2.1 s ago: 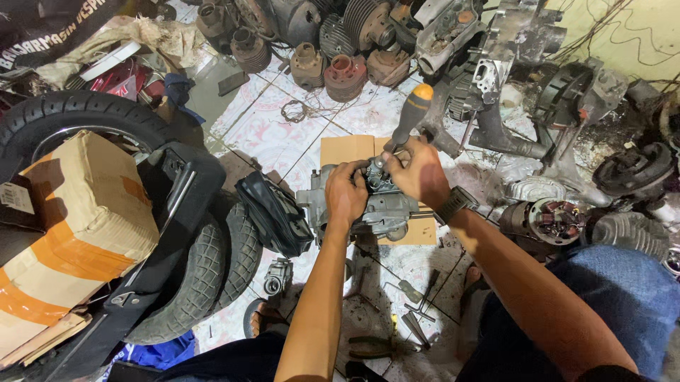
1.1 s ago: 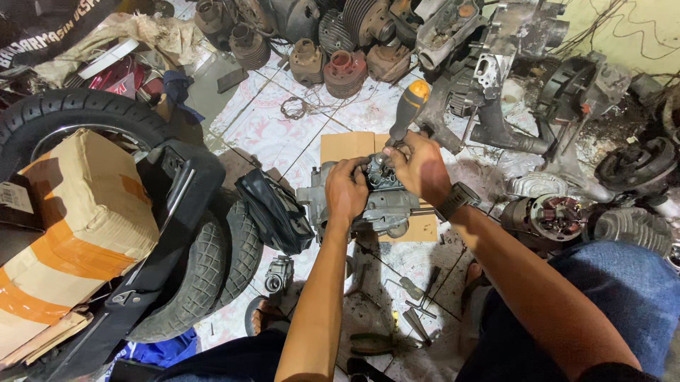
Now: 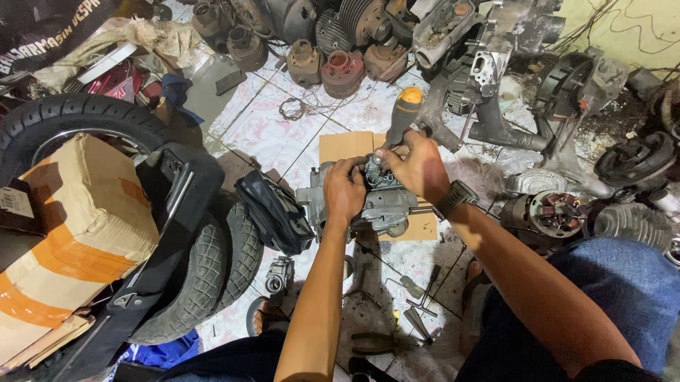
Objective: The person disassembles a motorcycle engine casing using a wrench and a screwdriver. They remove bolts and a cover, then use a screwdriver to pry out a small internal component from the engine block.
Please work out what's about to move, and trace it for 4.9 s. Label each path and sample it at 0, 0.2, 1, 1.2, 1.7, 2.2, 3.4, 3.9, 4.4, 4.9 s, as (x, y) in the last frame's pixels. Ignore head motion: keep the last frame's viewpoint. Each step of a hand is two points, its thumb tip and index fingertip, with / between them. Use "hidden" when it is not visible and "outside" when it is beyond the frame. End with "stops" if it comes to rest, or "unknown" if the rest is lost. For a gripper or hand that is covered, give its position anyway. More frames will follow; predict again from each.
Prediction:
left hand: (355, 168)/(366, 161) (355, 168)/(366, 161) (354, 169)/(366, 161) (355, 169)/(366, 162) (354, 169)/(365, 161) (353, 169)/(365, 159) (353, 169)/(365, 160) (353, 170)/(366, 160) (356, 163)/(365, 155) (371, 94)/(408, 96)

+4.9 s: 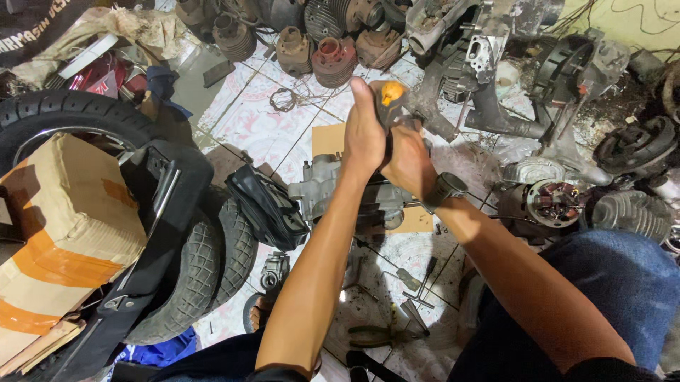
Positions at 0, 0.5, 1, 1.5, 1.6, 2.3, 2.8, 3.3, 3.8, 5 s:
screwdriver with grey and orange handle: (388, 112) (396, 112) (385, 107) (372, 189) (382, 215) (398, 273) (383, 276) (402, 278) (406, 274) (512, 197)
left hand: (356, 86)/(397, 87) (366, 77)/(414, 113) (350, 73)/(402, 109) (368, 200)/(348, 171) (375, 238)/(355, 198) (397, 290)/(395, 259) (375, 296)/(377, 262) (392, 297)/(403, 268) (395, 291)/(406, 264) (502, 237)/(477, 210)
right hand: (377, 151)/(385, 148) (374, 152)/(386, 154) (382, 146)/(386, 143) (408, 194)/(403, 186) (416, 212)/(410, 202) (423, 256)/(420, 256) (444, 228)/(432, 220) (435, 226)/(428, 217) (433, 224)/(424, 218) (512, 203)/(502, 216)

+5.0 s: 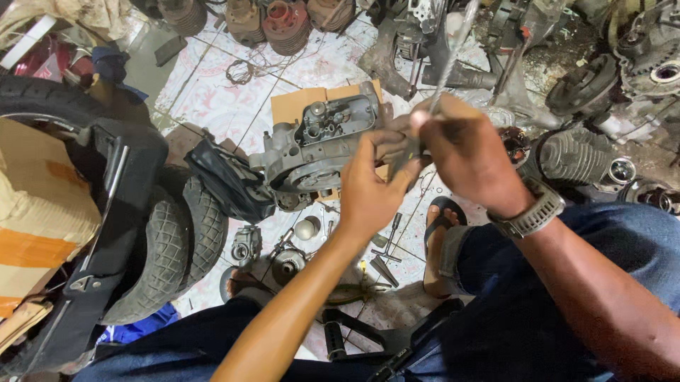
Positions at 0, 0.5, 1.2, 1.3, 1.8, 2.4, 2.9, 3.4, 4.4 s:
screwdriver with grey and orange handle: (425, 122) (513, 71) (568, 73) (570, 77) (542, 66) (390, 94) (344, 114) (359, 132) (333, 85)
left hand: (420, 162)/(399, 141) (404, 186)/(408, 179) (412, 182)/(416, 179) (414, 180)/(419, 171) (413, 181)/(415, 174) (359, 183)/(361, 175) (292, 166)/(290, 153) (289, 164)/(288, 155) (293, 157)/(289, 145)
right hand: (424, 128)/(417, 142) (497, 71)/(480, 64) (544, 78)/(534, 52) (545, 79)/(537, 54) (513, 94)/(511, 38) (395, 125)/(375, 73) (380, 126)/(366, 97) (394, 125)/(388, 105) (320, 92)/(323, 69)

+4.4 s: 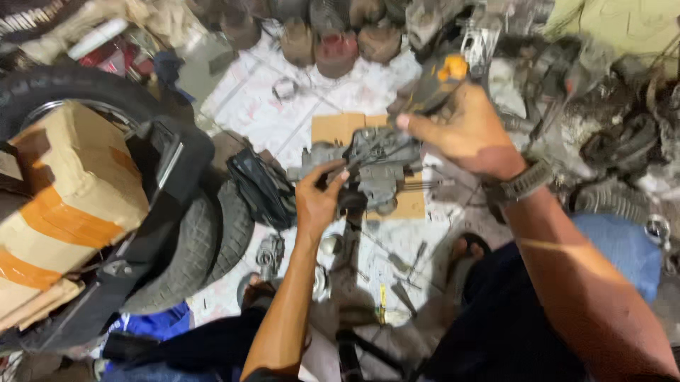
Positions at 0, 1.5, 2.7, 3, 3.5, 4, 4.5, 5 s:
screwdriver with grey and orange handle: (412, 111) (426, 161) (359, 259) (352, 259) (348, 256) stops
left hand: (347, 173)/(345, 161) (334, 195)/(332, 185) (342, 207)/(341, 206) (344, 207)/(343, 200) (343, 206)/(341, 200) (342, 205)/(347, 208) (347, 205)/(343, 207) (348, 204)/(347, 207)
right hand: (401, 117)/(404, 96) (410, 163)/(404, 148) (357, 281)/(364, 274) (347, 275)/(358, 267) (342, 274)/(350, 269) (343, 271)/(349, 268) (334, 251)/(345, 252) (339, 241)/(336, 247)

